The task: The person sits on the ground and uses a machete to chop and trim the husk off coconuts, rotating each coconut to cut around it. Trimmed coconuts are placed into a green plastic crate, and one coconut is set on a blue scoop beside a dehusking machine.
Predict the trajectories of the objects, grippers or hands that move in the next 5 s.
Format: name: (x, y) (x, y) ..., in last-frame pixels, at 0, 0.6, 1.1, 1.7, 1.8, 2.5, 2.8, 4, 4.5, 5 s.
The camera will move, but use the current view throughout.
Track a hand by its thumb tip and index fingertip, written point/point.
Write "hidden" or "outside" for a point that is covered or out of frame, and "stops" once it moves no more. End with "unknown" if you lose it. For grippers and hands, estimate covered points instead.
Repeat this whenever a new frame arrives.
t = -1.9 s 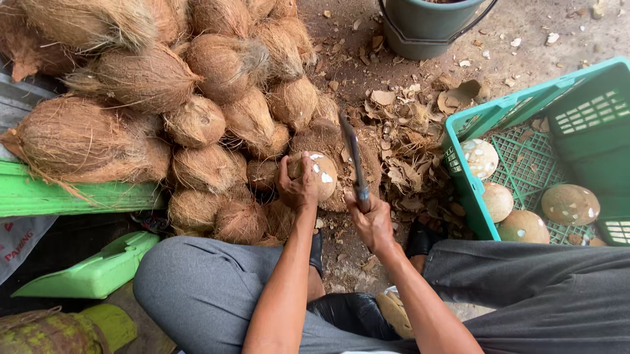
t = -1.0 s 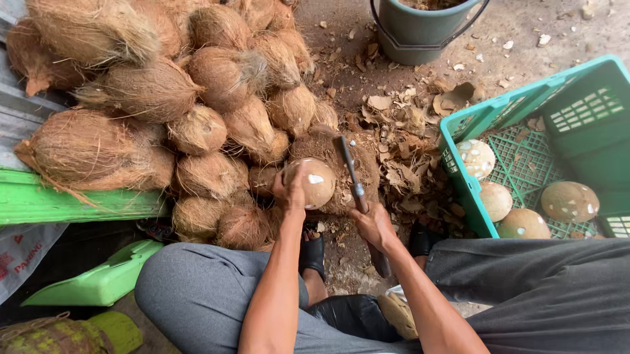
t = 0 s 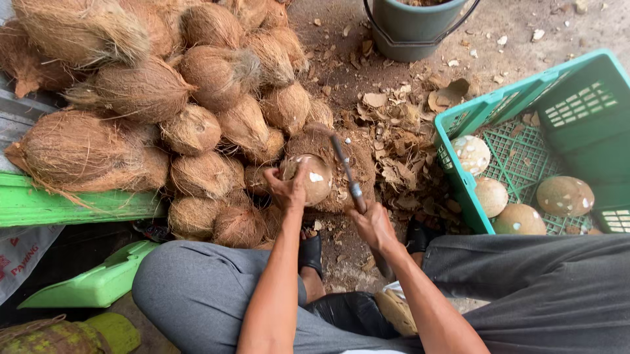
machete with wooden handle: (354, 186) (343, 192) (360, 189) (351, 184) (347, 187) (356, 179) (341, 187) (344, 193) (335, 198) (338, 196)
left hand: (300, 159)/(281, 168) (299, 147)/(285, 153) (309, 153)/(286, 151) (290, 147)/(291, 157) (290, 146)/(290, 156) (287, 150)/(290, 159) (284, 149)/(291, 160) (281, 156)/(287, 164) (281, 155)/(286, 163) (280, 154)/(280, 161)
right hand: (349, 208)/(357, 219) (342, 211)/(346, 215) (356, 210)/(365, 218) (341, 203)/(354, 217) (339, 204)/(353, 218) (338, 200)/(347, 214) (335, 205)/(341, 216) (333, 204)/(343, 219) (337, 209)/(344, 223) (331, 217)/(337, 227)

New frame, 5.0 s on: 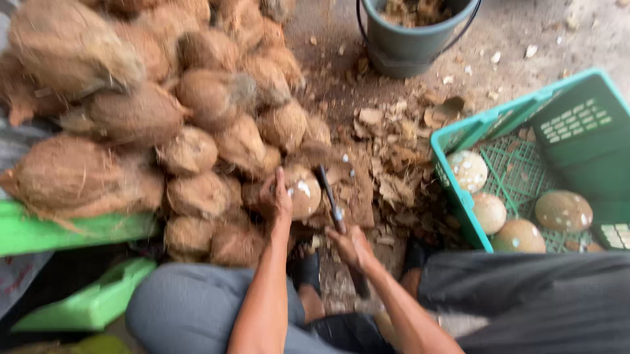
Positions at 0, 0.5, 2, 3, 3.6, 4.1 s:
machete with wooden handle: (336, 211) (351, 197) (346, 207) (348, 204) (354, 198) (349, 201)
left hand: (277, 170)/(277, 176) (296, 171)/(283, 172) (306, 175)/(285, 173) (303, 181)/(282, 173) stops
right hand: (329, 233)/(336, 243) (340, 218)/(352, 219) (340, 224)/(342, 232) (337, 222)/(343, 233) (341, 217)/(351, 230) (335, 218)/(341, 229)

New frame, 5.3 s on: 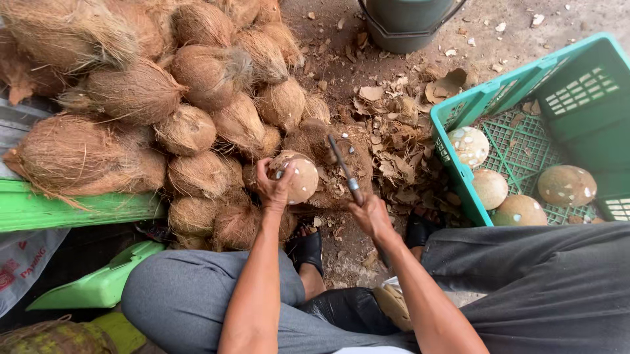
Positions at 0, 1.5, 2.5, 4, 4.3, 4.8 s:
left hand: (294, 165)/(274, 157) (296, 151)/(294, 156) (290, 152)/(295, 158) (283, 157)/(289, 164) (282, 157)/(290, 165) (280, 158)/(288, 171)
right hand: (350, 202)/(352, 210) (338, 200)/(350, 213) (342, 197)/(347, 206) (340, 194)/(348, 205) (335, 201)/(343, 211) (333, 200)/(342, 213)

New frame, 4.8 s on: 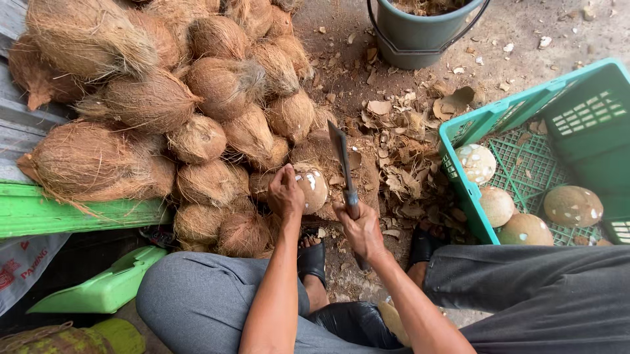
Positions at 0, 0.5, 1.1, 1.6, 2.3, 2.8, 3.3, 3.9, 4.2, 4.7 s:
machete with wooden handle: (350, 195) (338, 204) (342, 199) (358, 190) (343, 200) (350, 200) (371, 182) (343, 199) (351, 192) (344, 194)
left hand: (286, 167)/(293, 180) (285, 166)/(291, 175) (302, 169)/(283, 161) (295, 163)/(283, 157) (302, 168)/(287, 166) (310, 169)/(272, 158) (313, 165)/(286, 156) (309, 162)/(290, 159) stops
right hand: (338, 211)/(346, 224) (337, 218)/(340, 227) (335, 219)/(343, 228) (347, 208)/(357, 217) (342, 219)/(347, 225) (346, 217)/(364, 226) (359, 197)/(368, 212) (343, 212)/(346, 224) (342, 208)/(354, 224) (336, 217)/(349, 229)

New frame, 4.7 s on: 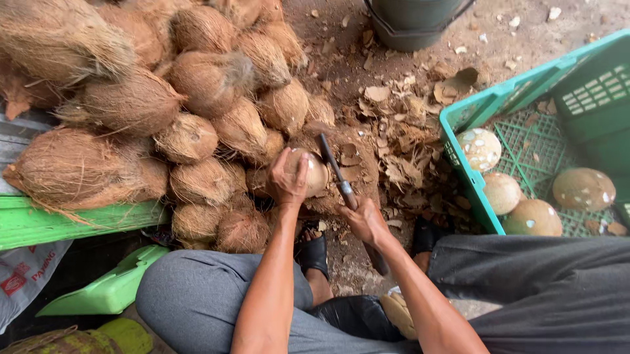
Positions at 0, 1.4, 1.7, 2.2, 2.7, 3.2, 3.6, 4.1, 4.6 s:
machete with wooden handle: (345, 186) (353, 183) (341, 190) (349, 191) (347, 189) (369, 176) (348, 194) (361, 182) (352, 188)
left hand: (304, 157)/(289, 150) (298, 151)/(279, 155) (296, 151)/(279, 155) (298, 152)/(281, 154) (307, 156)/(272, 151) (296, 156)/(285, 156) (294, 150)/(290, 157) stops
right hand: (337, 209)/(350, 221) (342, 201)/(347, 211) (337, 209)/(343, 218) (343, 207)/(354, 218) (337, 207)/(350, 221) (356, 192)/(367, 208) (342, 209)/(345, 212) (351, 202)/(355, 210) (344, 200)/(348, 213)

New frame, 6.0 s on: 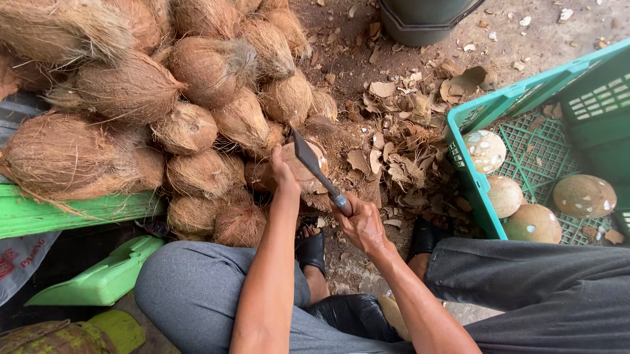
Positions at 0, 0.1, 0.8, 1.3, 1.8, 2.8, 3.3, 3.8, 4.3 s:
machete with wooden handle: (337, 197) (338, 197) (371, 174) (355, 172) (352, 177) (341, 188) (360, 179) (348, 187) (350, 187)
left hand: (277, 145)/(282, 152) (277, 146)/(282, 153) (296, 138)/(288, 138) (317, 182)/(290, 145) (298, 152)/(274, 144) (304, 144)/(289, 136) (304, 155)/(283, 137) (305, 151)/(286, 142) (309, 157)/(292, 146)
right hand: (337, 207)/(345, 210) (339, 204)/(347, 210) (355, 192)/(369, 206) (343, 191)/(356, 203) (342, 193)/(354, 207) (339, 204)/(339, 211) (345, 197)/(357, 210) (343, 204)/(349, 210) (352, 207)/(356, 215)

